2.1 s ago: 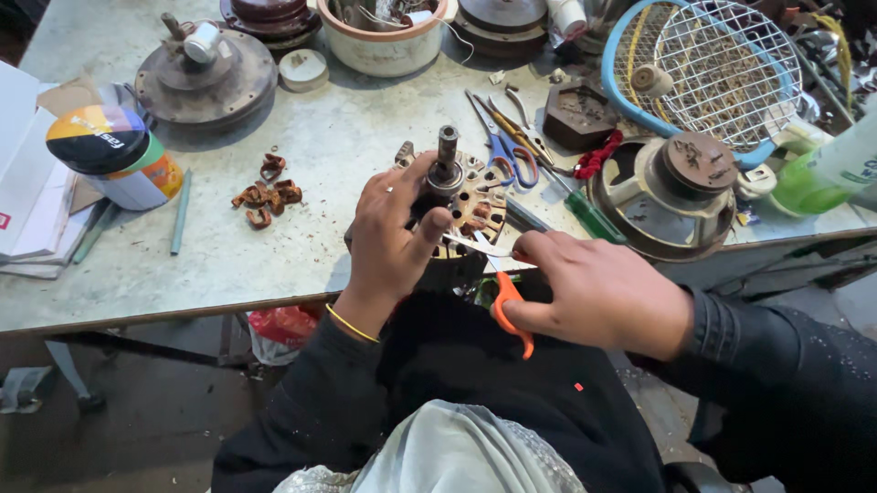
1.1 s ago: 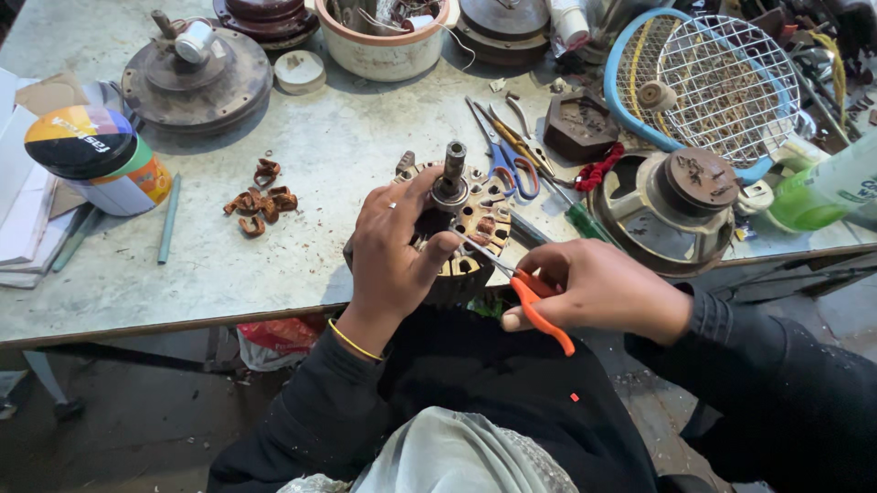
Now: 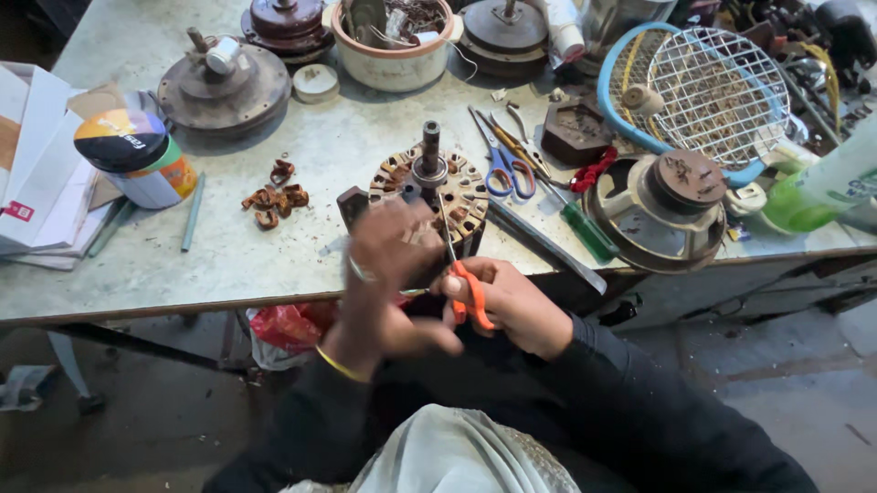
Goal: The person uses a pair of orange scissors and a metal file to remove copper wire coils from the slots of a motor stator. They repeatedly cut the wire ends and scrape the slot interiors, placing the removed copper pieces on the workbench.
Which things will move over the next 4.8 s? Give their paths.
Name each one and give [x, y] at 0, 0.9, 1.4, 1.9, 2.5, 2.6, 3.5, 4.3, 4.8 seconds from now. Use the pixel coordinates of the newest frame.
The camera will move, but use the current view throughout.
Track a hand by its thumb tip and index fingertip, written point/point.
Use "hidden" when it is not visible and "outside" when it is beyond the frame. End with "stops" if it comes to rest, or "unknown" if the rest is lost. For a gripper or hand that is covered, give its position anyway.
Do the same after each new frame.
orange-handled scissors: [456, 268] [448, 274] [367, 271] [354, 262] [353, 265] [354, 266] [356, 267] [353, 274] [350, 261]
dark metal hammer-like bar tool: [543, 246] [533, 244] [524, 236] [536, 250] [473, 244] [443, 238] [442, 241] [452, 245] [545, 250]
slotted motor stator with shaft: [428, 200] [425, 209] [405, 207] stops
left hand: [460, 338]/[436, 237] [512, 319]/[487, 312] [377, 340]/[350, 296] [290, 333]/[323, 276] [287, 336]/[329, 277] [288, 332]/[330, 278] [269, 341]/[333, 276] [276, 328]/[337, 272] [290, 287]/[315, 269]
right hand: [452, 278]/[440, 290] [538, 262]/[533, 229] [549, 262]/[536, 224] [554, 279]/[546, 254] [514, 303]/[500, 250] [499, 304]/[472, 248] [488, 297]/[455, 243] [507, 299]/[471, 250] [563, 301]/[566, 253]

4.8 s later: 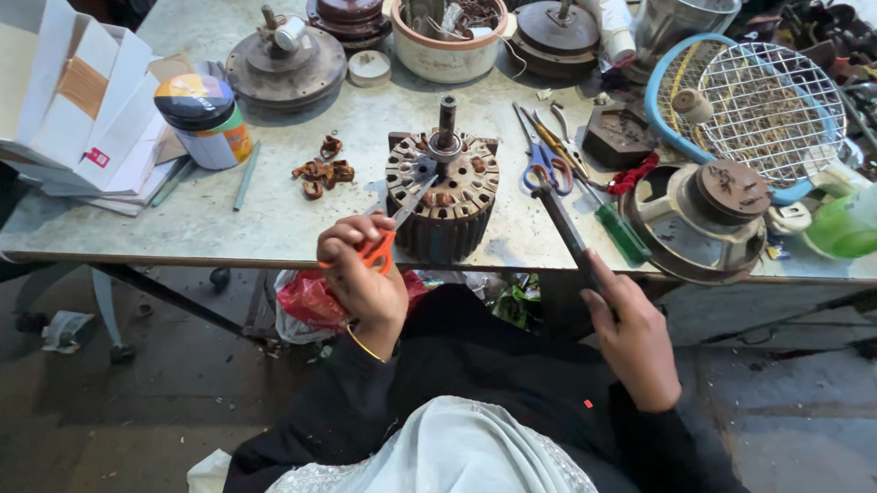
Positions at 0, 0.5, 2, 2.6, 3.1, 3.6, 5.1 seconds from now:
orange-handled scissors: [388, 230] [381, 245] [493, 287] [461, 285] [483, 277] [480, 250] [486, 245]
dark metal hammer-like bar tool: [573, 244] [589, 250] [613, 244] stops
left hand: [333, 245]/[355, 234] [327, 283]/[346, 269] [537, 361]/[570, 365] [495, 357]/[533, 357] [520, 346]/[556, 331] [429, 226]/[381, 132] [495, 284]/[504, 262]
right hand: [586, 295]/[593, 248] [599, 289]/[595, 254] [517, 338]/[510, 306] [495, 311]/[490, 280] [493, 287]/[475, 273] [479, 274]/[459, 265] [498, 309]/[480, 285]

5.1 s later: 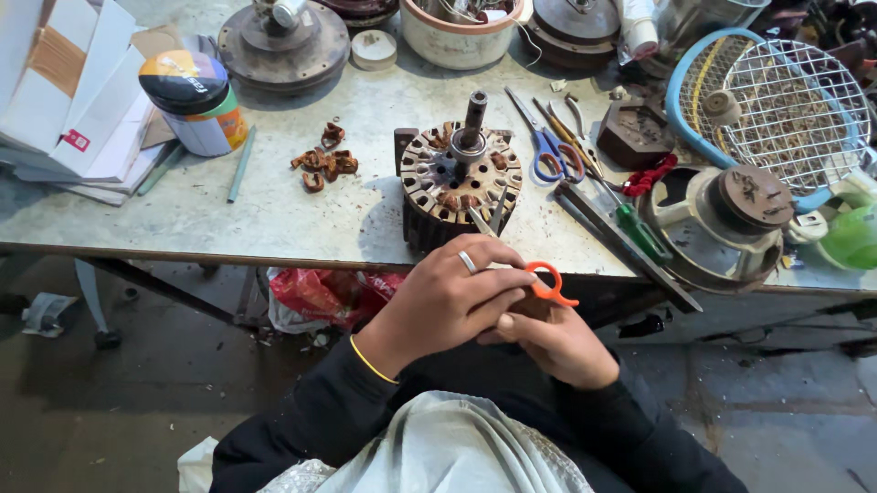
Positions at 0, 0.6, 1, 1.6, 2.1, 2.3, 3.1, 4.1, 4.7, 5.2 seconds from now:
orange-handled scissors: [503, 253] [509, 253] [506, 258] [491, 259] [480, 257] [479, 252] [480, 250] [473, 248] stops
left hand: [516, 299]/[528, 276] [486, 300]/[530, 272] [468, 280]/[501, 249] [451, 233]/[432, 180] [453, 98]/[481, 134] stops
right hand: [512, 319]/[491, 292] [553, 268]/[510, 303] [513, 310]/[525, 260] [517, 310]/[513, 261] [502, 295]/[498, 255] [503, 287]/[500, 249] [510, 279]/[502, 247] [498, 284]/[496, 250] [496, 281]/[493, 249] [496, 293]/[488, 246]

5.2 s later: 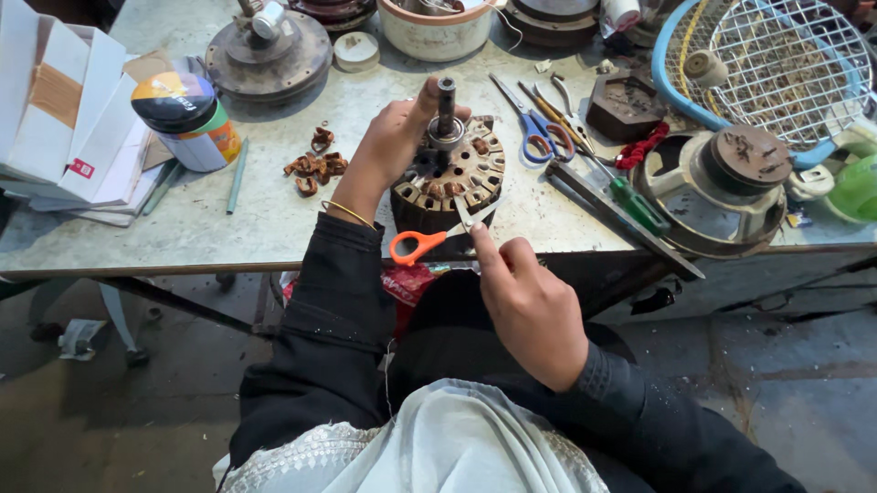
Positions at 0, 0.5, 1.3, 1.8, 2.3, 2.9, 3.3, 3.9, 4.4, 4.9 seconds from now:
orange-handled scissors: [459, 231] [463, 233] [472, 223] [472, 223] [467, 235] [463, 229] [467, 232] [465, 236] [493, 225] [503, 225]
left hand: [428, 85]/[463, 121] [430, 85]/[462, 119] [428, 87]/[458, 120] [427, 87]/[458, 120] [430, 88]/[458, 120] [433, 89]/[465, 117] [433, 90]/[464, 119] [449, 100]/[466, 132] [456, 94]/[465, 104] [458, 92]/[463, 105]
right hand: [489, 273]/[474, 227] [494, 269]/[478, 225] [504, 242]/[498, 220] [505, 232]/[501, 218] [501, 270]/[487, 226] [495, 255]/[478, 212] [494, 251]/[481, 218] [501, 257]/[480, 224] [512, 233]/[500, 204] [531, 232]/[521, 231]

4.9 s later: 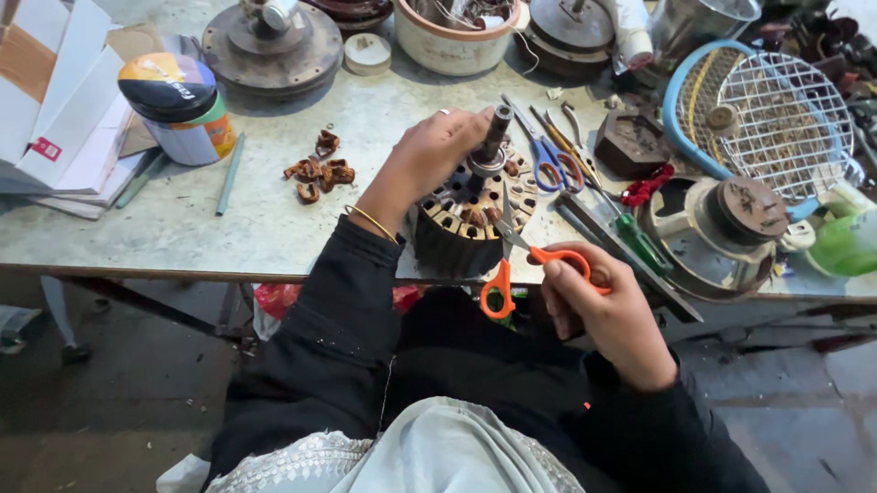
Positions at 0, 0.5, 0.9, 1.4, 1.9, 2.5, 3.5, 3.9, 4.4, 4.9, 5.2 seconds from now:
orange-handled scissors: [519, 256] [508, 265] [510, 261] [537, 255] [545, 250] [543, 269] [545, 254] [533, 259] [540, 268] [477, 259] [411, 247]
slotted motor stator with shaft: [474, 200] [472, 202] [474, 204] [483, 201] [487, 204] [486, 205] [483, 204] [492, 218] [492, 218] [481, 216] [477, 208]
left hand: [486, 118]/[482, 128] [484, 115]/[501, 140] [485, 109]/[471, 156] [499, 107]/[466, 156] [496, 130]/[496, 122] [527, 154]/[502, 168] [516, 152]/[499, 163] [567, 322]/[550, 221] [567, 302]/[602, 302] [490, 317]/[497, 307] [407, 277]/[384, 260]
right hand: [549, 266]/[535, 263] [522, 297]/[533, 273] [512, 295]/[523, 253] [553, 250]/[542, 224] [553, 237]/[532, 223] [527, 247]/[522, 219] [528, 243]/[521, 218] [516, 335]/[531, 264] [646, 283]/[662, 243] [644, 287]/[655, 262] [639, 291]/[647, 271]

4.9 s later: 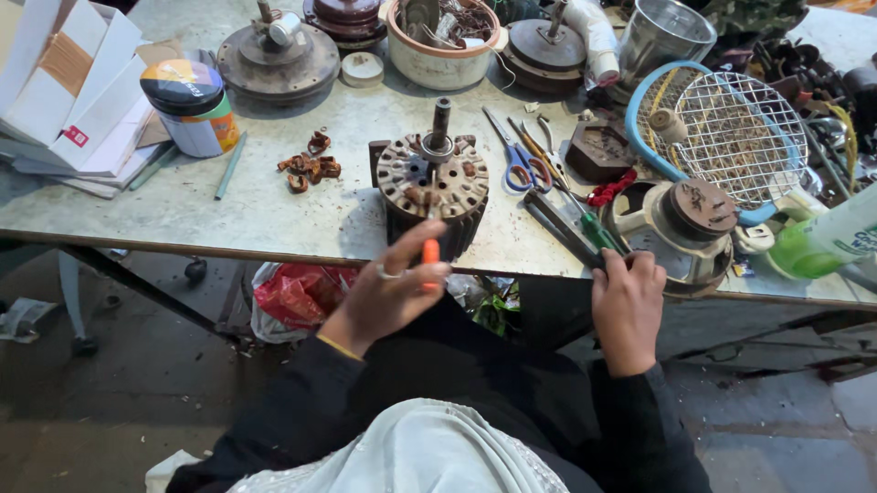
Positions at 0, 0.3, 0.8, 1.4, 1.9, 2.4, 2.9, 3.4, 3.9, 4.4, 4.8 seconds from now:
orange-handled scissors: [432, 227] [374, 214] [371, 212] [376, 212] [373, 210] [377, 212] [374, 209] [372, 210] [380, 208] [352, 228] [352, 228]
dark metal hammer-like bar tool: [584, 248] [577, 246] [584, 235] [457, 223] [471, 212] [474, 206] [463, 219] [528, 204] [494, 202] [528, 241] [565, 247]
left hand: [445, 284]/[444, 267] [373, 245]/[347, 221] [380, 242]/[344, 199] [356, 217]/[361, 196] [357, 214]/[362, 195] [359, 218]/[364, 200] [358, 212]/[364, 189] [353, 217]/[361, 195] [362, 213]/[370, 186] [193, 294]/[194, 257] [40, 298]/[62, 275]
right hand: [597, 272]/[606, 248] [593, 276]/[601, 258] [581, 276]/[587, 251] [489, 286]/[476, 232] [503, 277]/[493, 223] [498, 281]/[488, 224] [497, 286]/[481, 226] [525, 289]/[527, 232] [513, 288]/[497, 224] [555, 326]/[554, 265] [571, 313]/[583, 268]

